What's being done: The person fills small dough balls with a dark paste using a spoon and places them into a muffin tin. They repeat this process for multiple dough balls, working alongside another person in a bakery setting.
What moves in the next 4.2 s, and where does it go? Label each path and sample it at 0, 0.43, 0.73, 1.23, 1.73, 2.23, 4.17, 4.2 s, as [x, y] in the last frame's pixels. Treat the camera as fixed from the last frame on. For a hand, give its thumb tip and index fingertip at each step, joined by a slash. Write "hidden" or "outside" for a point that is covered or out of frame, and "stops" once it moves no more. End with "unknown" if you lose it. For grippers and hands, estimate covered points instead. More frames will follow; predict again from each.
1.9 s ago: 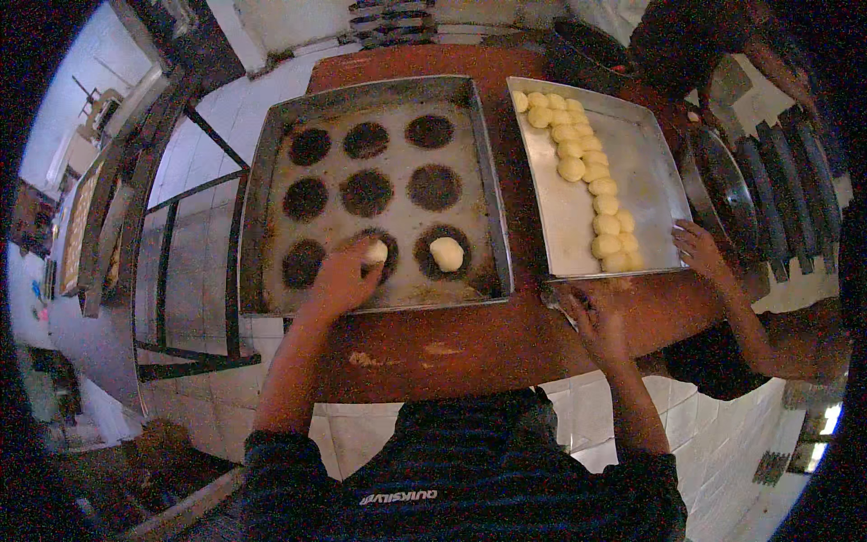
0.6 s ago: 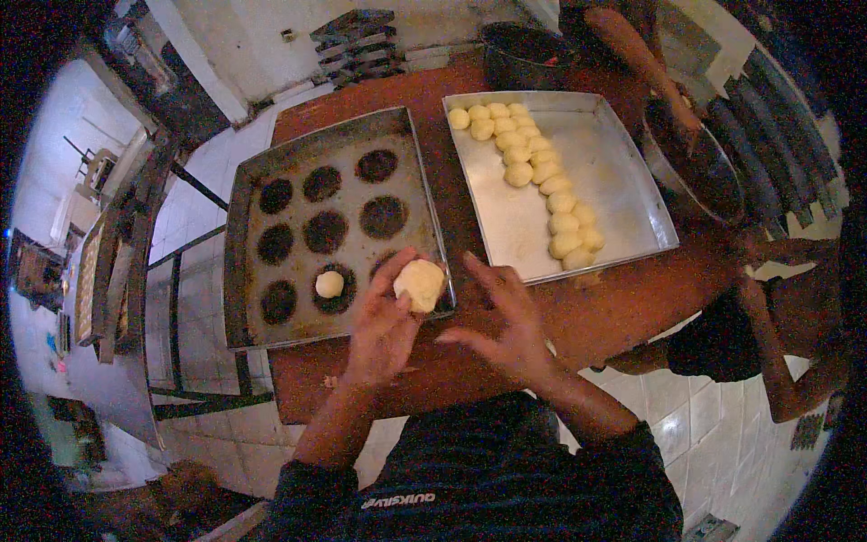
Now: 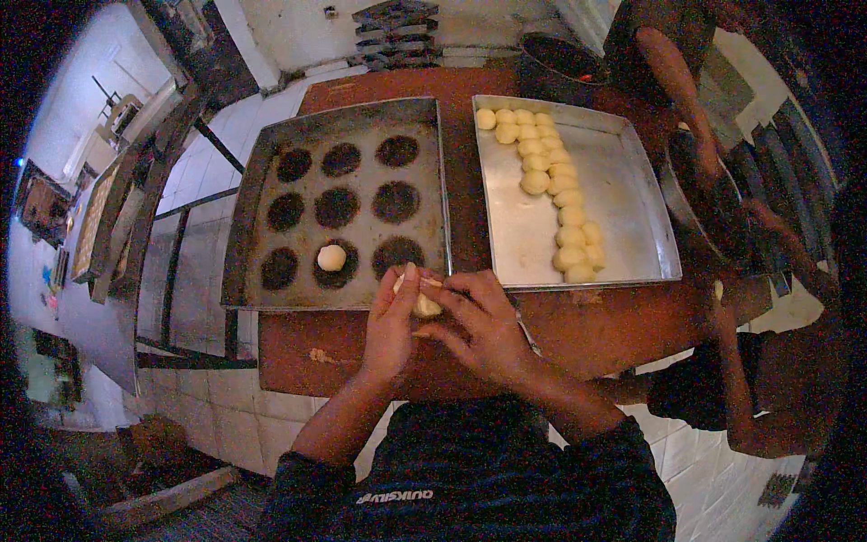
metal spoon: hidden hidden hidden hidden hidden hidden [633, 287] [657, 276]
pale dough ball: [421, 298] [442, 302] [451, 310] [456, 327] [502, 292] [473, 274] [401, 258] [401, 258]
left hand: [408, 271]/[429, 273] [436, 272]/[452, 280] [461, 294]/[471, 300] [459, 306]/[476, 315] [487, 296]/[486, 264] [458, 277]/[454, 268] [512, 198]/[527, 179] [510, 199]/[525, 179]
right hand: [435, 306]/[436, 290] [457, 309]/[454, 289] [468, 308]/[466, 293] [468, 313]/[468, 286] [540, 241]/[502, 217] [489, 265]/[504, 219] [622, 331]/[617, 325] [646, 314]/[642, 306]

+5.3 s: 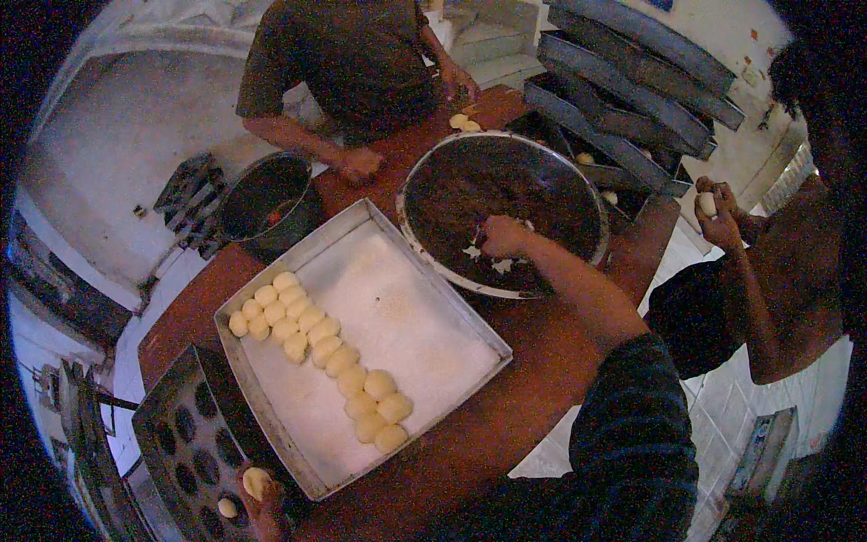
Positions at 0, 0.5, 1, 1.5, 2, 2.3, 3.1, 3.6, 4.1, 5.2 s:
metal spoon: [480, 230] [440, 304] [359, 448] [337, 515] [362, 490] hidden hidden hidden hidden [330, 536]
pale dough ball: [256, 482] [272, 501] [328, 491] [287, 526] [296, 514] outside outside outside outside outside
left hand: [256, 468]/[254, 458] [257, 492]/[262, 476] [346, 468]/[336, 449] [307, 513]/[308, 497] [305, 512]/[304, 483] [348, 537]/[332, 498] [364, 541]/[372, 522] [344, 518]/[355, 504] [341, 538]/[361, 523] [278, 541]/[257, 517]
right hand: [487, 248]/[488, 243] [476, 257]/[477, 252] [378, 477]/[367, 456] [360, 538]/[351, 519] [402, 511]/[379, 499] [369, 531]/[348, 507] [366, 531]/[359, 516] outside/[346, 532] outside/[339, 535] [290, 529]/[274, 509]

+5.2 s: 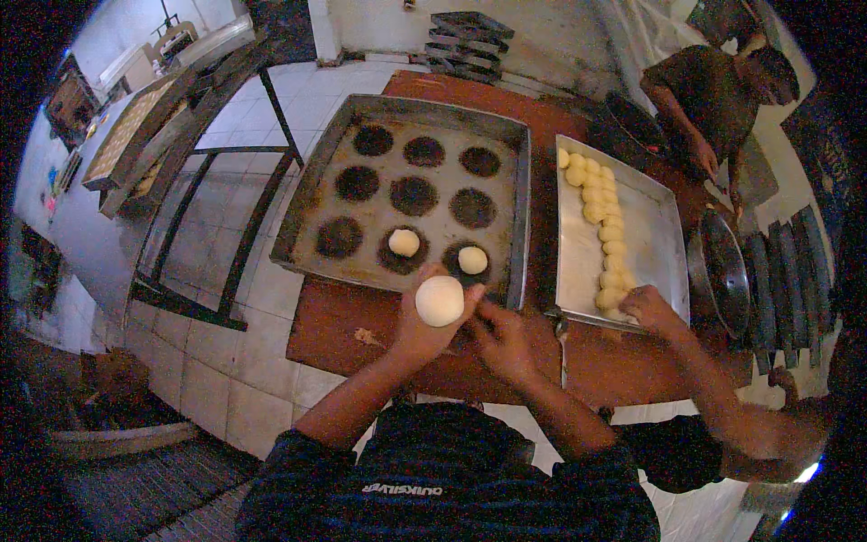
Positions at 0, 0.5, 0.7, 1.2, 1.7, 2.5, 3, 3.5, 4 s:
metal spoon: [562, 347] hidden hidden hidden hidden [706, 271] [703, 271] [699, 270] [695, 270]
pale dough ball: [439, 301] [376, 231] [326, 228] [347, 237] [333, 236] stops
pale dough ball: [593, 211] [593, 211] [593, 211] [593, 211] [593, 211] [568, 206] [459, 219] [474, 252] [540, 259]
left hand: [460, 319]/[454, 281] [362, 260]/[353, 230] [287, 257]/[283, 229] [351, 264]/[346, 229] [409, 229]/[413, 206] [553, 213]/[553, 201] [444, 193]/[438, 200] [458, 231]/[452, 236] [528, 261]/[514, 237]
right hand: [463, 320]/[466, 291] [375, 260]/[377, 200] [332, 236]/[332, 196] [513, 321]/[513, 296] [543, 366]/[559, 337] [711, 282]/[711, 276] [670, 278]/[671, 278] [667, 272]/[669, 270] [699, 272]/[692, 265]

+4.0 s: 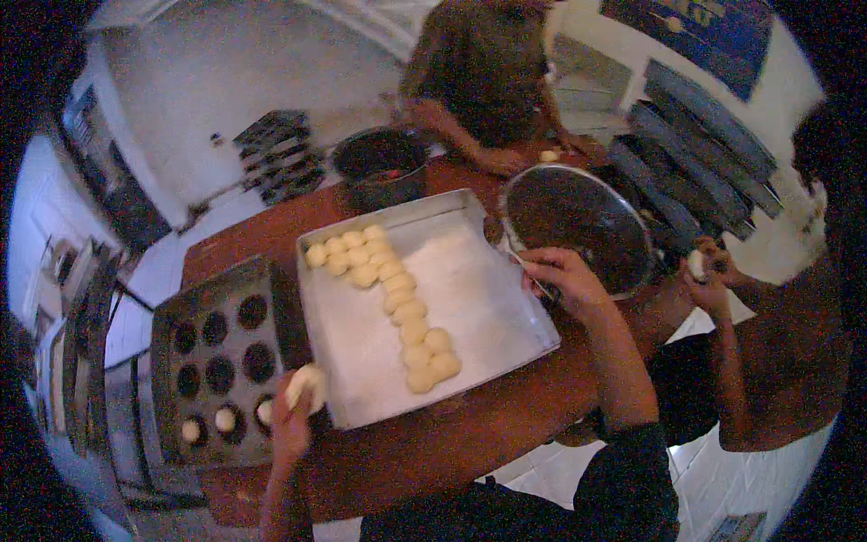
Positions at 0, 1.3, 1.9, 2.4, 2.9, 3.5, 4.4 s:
metal spoon: [522, 264] [381, 438] [375, 448] [367, 461] stops
pale dough ball: [306, 389] [318, 435] [357, 486] [357, 490] [355, 489] [362, 483] [312, 464]
left hand: [308, 389]/[295, 369] [307, 456]/[312, 432] [359, 495]/[341, 454] [355, 468]/[369, 459] [348, 458]/[371, 459] [358, 464]/[380, 463] [350, 483]/[325, 439]
right hand: [520, 269]/[510, 264] [415, 474]/[397, 451] [361, 496]/[352, 468] [368, 492]/[360, 473] [365, 490]/[363, 480] [359, 479]/[356, 467] [330, 467]/[324, 458]

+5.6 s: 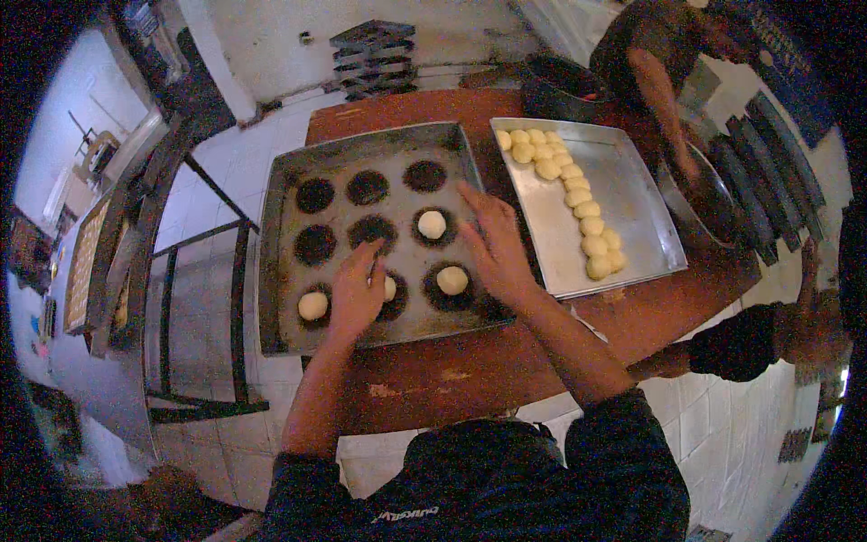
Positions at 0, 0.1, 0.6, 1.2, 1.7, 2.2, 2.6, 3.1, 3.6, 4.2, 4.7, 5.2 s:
metal spoon: [585, 322] [585, 322] [585, 322] [571, 317] [645, 307] hidden hidden hidden [669, 194] [527, 335] [541, 322] [554, 326]
pale dough ball: [599, 267] [599, 267] [599, 267] [599, 267] [604, 265] [524, 270] [487, 295] [526, 281] [544, 268] [484, 313] [532, 311] [583, 340]
left hand: [383, 266]/[381, 243] [404, 250]/[403, 224] [429, 236]/[435, 210] [479, 206]/[474, 180] [588, 280]/[590, 247] [514, 272]/[504, 270] [470, 282]/[463, 279] [520, 277]/[496, 273] [540, 274]/[517, 249] [483, 324]/[483, 310] [500, 331]/[507, 315] [557, 363]/[549, 315]
right hand: [462, 232]/[464, 199] [505, 270]/[504, 241] [588, 369]/[591, 355] [577, 334]/[577, 318] [625, 340]/[615, 330] [683, 191]/[682, 190] [656, 196]/[657, 196] [649, 195]/[652, 192] [665, 218]/[653, 210] [535, 358]/[526, 342] [548, 360]/[551, 333] [570, 363]/[585, 305]

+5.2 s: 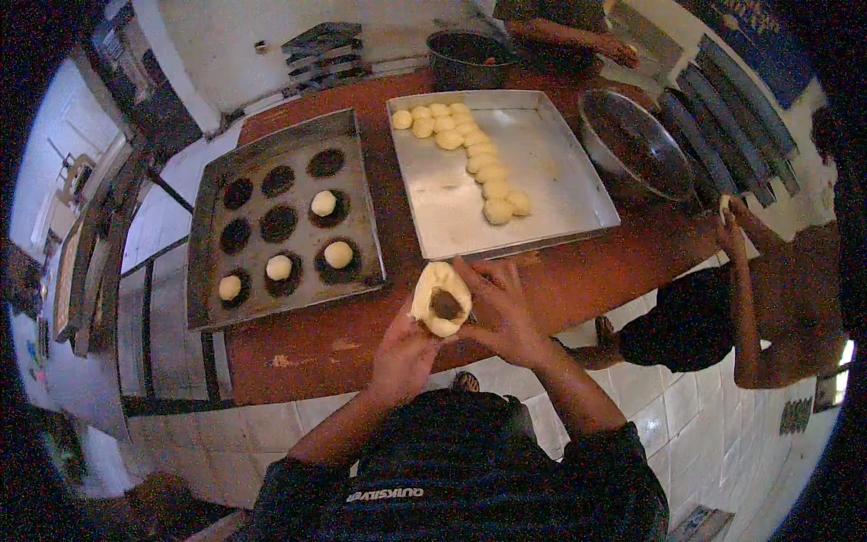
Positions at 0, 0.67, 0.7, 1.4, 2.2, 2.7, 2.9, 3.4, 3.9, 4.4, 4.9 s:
metal spoon: [448, 295] [469, 301] [469, 301] [469, 301] [469, 301] [469, 301] [469, 301] [469, 301] [469, 301] [470, 294] [600, 196]
pale dough ball: [442, 299] [440, 326] [444, 321] [448, 315] [388, 354] [314, 288] [307, 279] [260, 205] [292, 219] [275, 216] [275, 216]
left hand: [434, 330]/[429, 280] [437, 294]/[446, 292] [445, 299]/[450, 295] [437, 290]/[452, 306] [349, 257]/[422, 257] [363, 278]/[340, 260] [337, 269]/[322, 270] [249, 250]/[240, 221] [290, 251]/[292, 211] [412, 203]/[412, 192] [483, 231]/[496, 206]
right hand: [455, 330]/[455, 265] [454, 324]/[446, 303] [456, 319]/[451, 298] [450, 303]/[449, 294] [413, 367]/[398, 362] [342, 296]/[335, 282] [335, 282]/[326, 244] [270, 222]/[266, 187] [448, 278]/[446, 253] [476, 325]/[475, 304] [604, 216]/[597, 210]

